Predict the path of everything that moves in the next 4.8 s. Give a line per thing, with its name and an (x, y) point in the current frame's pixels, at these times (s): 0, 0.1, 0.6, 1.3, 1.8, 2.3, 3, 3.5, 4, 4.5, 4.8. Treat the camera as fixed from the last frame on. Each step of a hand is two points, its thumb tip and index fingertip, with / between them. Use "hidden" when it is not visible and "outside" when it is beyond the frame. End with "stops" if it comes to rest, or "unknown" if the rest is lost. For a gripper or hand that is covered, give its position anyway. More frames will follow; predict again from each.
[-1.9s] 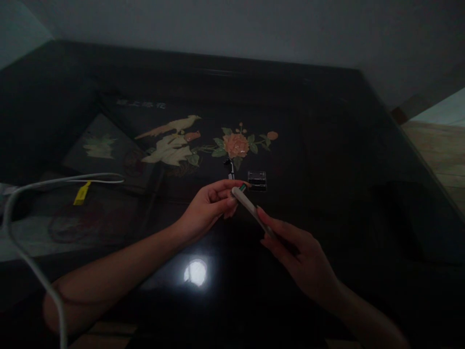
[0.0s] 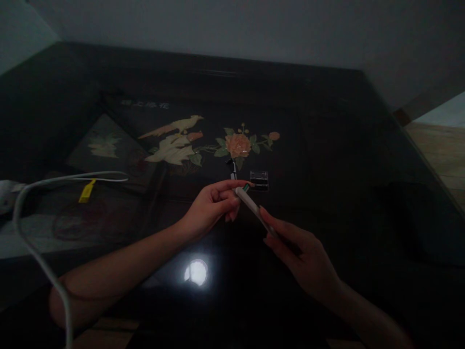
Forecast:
white toothbrush: (256, 211) (256, 211) (265, 200) (257, 210) (264, 202) (257, 212) (265, 201) (257, 210) (265, 200) (257, 210) (260, 208)
right hand: (266, 237)/(255, 209) (266, 237)/(254, 210) (272, 224)/(263, 197) (267, 237)/(255, 209) (271, 226)/(262, 199) (265, 239)/(254, 209) (272, 226)/(263, 198) (267, 238)/(257, 210) (273, 224)/(265, 196) (267, 238)/(255, 208) (268, 234)/(257, 207)

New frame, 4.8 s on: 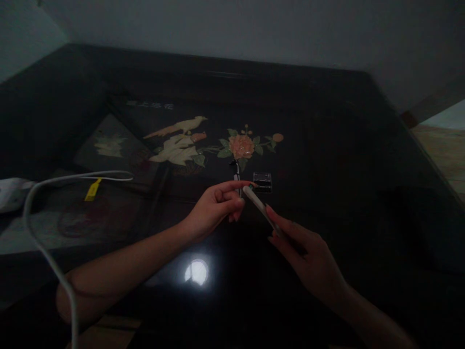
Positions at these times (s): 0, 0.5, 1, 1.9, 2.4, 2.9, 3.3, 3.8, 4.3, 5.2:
white toothbrush: (264, 210) (270, 203) (262, 213) (266, 207) (264, 209) (267, 205) (261, 214) (268, 204) (263, 212) (268, 204)
right hand: (272, 236)/(261, 209) (276, 227)/(267, 200) (271, 240)/(260, 210) (274, 232)/(262, 204) (273, 234)/(262, 207) (275, 230)/(265, 203) (271, 241)/(260, 211) (275, 228)/(265, 201) (271, 240)/(259, 211) (275, 230)/(266, 202)

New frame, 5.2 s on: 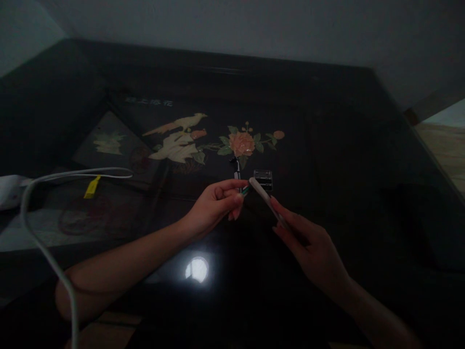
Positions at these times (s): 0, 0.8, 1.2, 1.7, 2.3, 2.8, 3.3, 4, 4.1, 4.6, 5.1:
right hand: (276, 226)/(268, 198) (276, 225)/(269, 197) (275, 229)/(265, 200) (273, 233)/(261, 205) (275, 229)/(265, 201) (273, 233)/(263, 205) (275, 226)/(267, 198) (272, 232)/(262, 204) stops

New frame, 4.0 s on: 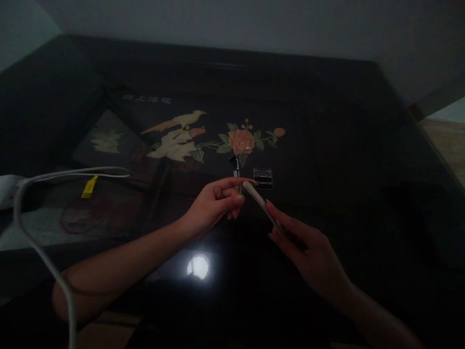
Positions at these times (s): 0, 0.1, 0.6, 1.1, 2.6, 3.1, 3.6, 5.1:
right hand: (271, 233)/(261, 204) (272, 229)/(263, 201) (272, 230)/(262, 202) (272, 233)/(263, 203) (273, 227)/(265, 198) (269, 237)/(257, 207) (274, 225)/(267, 196) (272, 234)/(261, 204)

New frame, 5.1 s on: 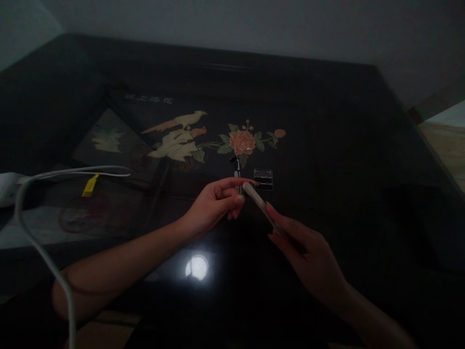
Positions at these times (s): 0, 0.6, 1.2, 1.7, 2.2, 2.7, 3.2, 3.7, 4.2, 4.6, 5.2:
right hand: (272, 236)/(261, 206) (274, 229)/(265, 201) (272, 237)/(262, 207) (274, 230)/(263, 203) (274, 230)/(264, 202) (270, 238)/(259, 210) (274, 225)/(267, 199) (270, 238)/(259, 210) (274, 225)/(267, 198) (269, 239)/(260, 209) (274, 225)/(266, 200)

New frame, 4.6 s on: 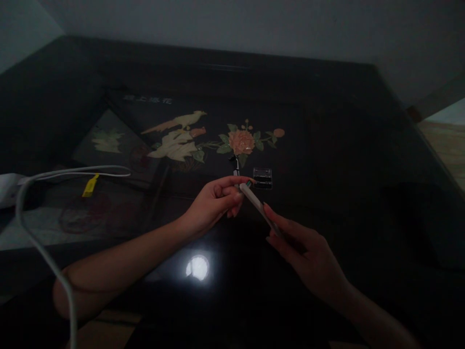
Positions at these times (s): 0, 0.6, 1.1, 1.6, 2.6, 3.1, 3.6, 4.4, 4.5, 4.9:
white toothbrush: (261, 207) (268, 198) (262, 208) (268, 198) (268, 198) (261, 207) (268, 198) (279, 194) (280, 193) (281, 198)
razor blade cartridge with green strip: (248, 184) (244, 191) (249, 185) (245, 190) (245, 192) (248, 184) (245, 192) (247, 189) (247, 189) (255, 210)
left hand: (248, 196)/(253, 183) (249, 196)/(251, 185) (250, 197)/(254, 183) (250, 196)/(252, 184) (249, 197)/(252, 185) (249, 197)/(251, 184) (250, 195)/(252, 184) (251, 199)/(253, 184) (251, 201)/(252, 183) (261, 228)/(260, 197)
right hand: (269, 236)/(259, 206) (274, 223)/(266, 198) (269, 237)/(258, 209) (274, 222)/(265, 197) (274, 222)/(265, 198) (268, 237)/(258, 207) (272, 223)/(264, 198) (279, 223)/(275, 192) (279, 219)/(276, 189) (259, 219)/(255, 216)

